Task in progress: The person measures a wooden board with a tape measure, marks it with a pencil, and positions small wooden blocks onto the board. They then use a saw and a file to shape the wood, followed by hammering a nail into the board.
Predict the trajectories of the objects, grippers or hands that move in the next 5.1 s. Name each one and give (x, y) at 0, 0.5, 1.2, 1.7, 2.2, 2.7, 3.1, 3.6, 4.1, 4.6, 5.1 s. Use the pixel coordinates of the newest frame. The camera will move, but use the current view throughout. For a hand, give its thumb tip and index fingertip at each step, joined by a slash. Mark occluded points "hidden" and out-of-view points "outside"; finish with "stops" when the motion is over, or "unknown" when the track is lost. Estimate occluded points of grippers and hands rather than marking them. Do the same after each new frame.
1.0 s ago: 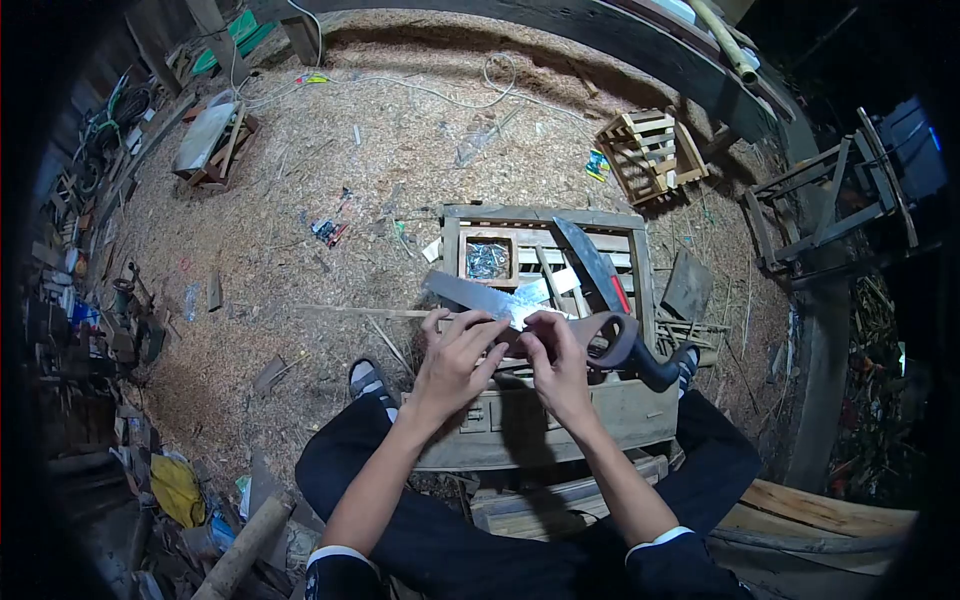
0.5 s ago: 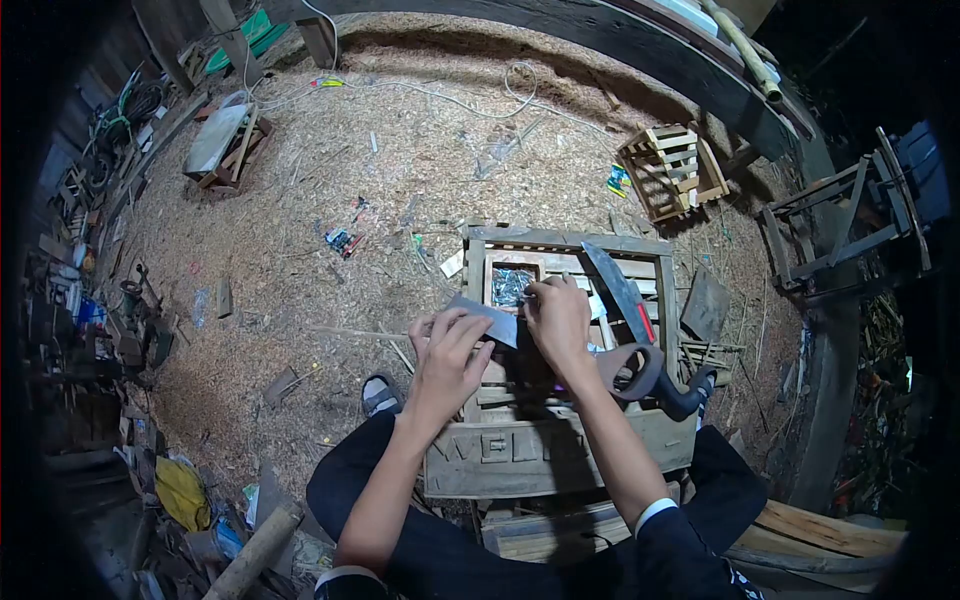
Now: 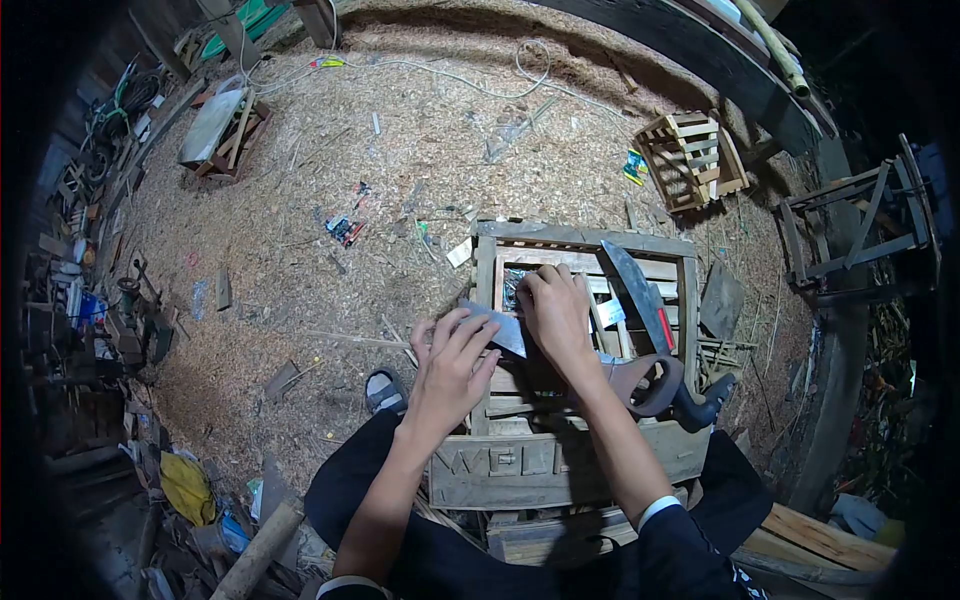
hand saw with brown handle: (518, 337) (518, 337) (518, 337) (518, 337) (582, 362) (633, 316) (642, 319) stops
pink tape measure: hidden hidden hidden (579, 383) (579, 383) (579, 383) (579, 383) (579, 383) (593, 420) (604, 422) (628, 387)
hammer with wooden handle: hidden hidden hidden hidden hidden hidden hidden (611, 367) (628, 395) (642, 383) (648, 382)
long thin bamboo strip: (390, 343) (390, 343) (390, 343) (390, 343) (390, 343) (390, 343) (390, 343) (390, 343) (556, 409) (602, 442) (602, 442)
small wooden stick piece: hidden hidden (562, 420) (614, 451) (613, 443) (597, 435) (594, 433) (600, 428) (604, 427) (609, 427) (613, 426)
small metal nail: hidden (528, 291) (563, 413) hidden hidden hidden hidden hidden hidden hidden hidden
left hand: (494, 355)/(496, 324) (503, 356)/(503, 322) (555, 424)/(559, 414) (598, 458)/(601, 451) (599, 447)/(598, 444) (585, 429)/(585, 425) (582, 428)/(579, 422) (589, 430)/(586, 424) (588, 433)/(585, 429) (595, 432)/(594, 423) (604, 430)/(598, 420)
right hand: (524, 287)/(527, 283) (535, 291)/(533, 277) (571, 412)/(570, 403) (629, 455)/(638, 429) (642, 402)/(640, 387) (656, 384)/(665, 364) (645, 400)/(647, 378) (635, 385)/(636, 361) (637, 400)/(649, 387) (654, 392)/(667, 377) (657, 397)/(665, 378)

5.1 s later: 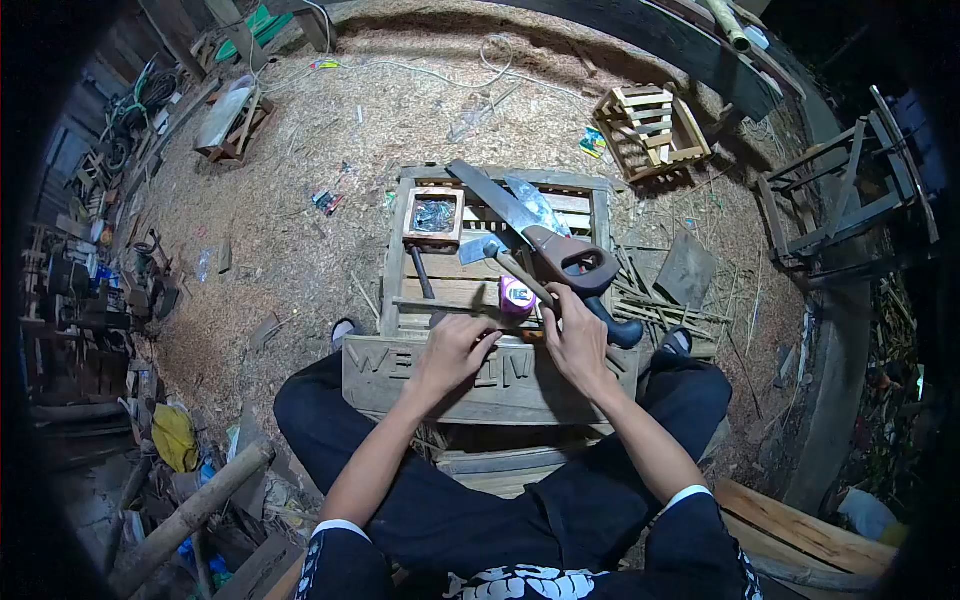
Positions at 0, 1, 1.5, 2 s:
pink tape measure: (518, 295) (507, 266) stops
hammer with wooden handle: (534, 288) (534, 324) (530, 314) (570, 317)
left hand: (493, 337)/(488, 327) (477, 337)/(470, 336) (472, 321)/(467, 319) (506, 339)/(503, 335)
right hand: (546, 305)/(552, 285) (537, 337)/(549, 328) (531, 329)/(543, 319) (578, 345)/(589, 327)

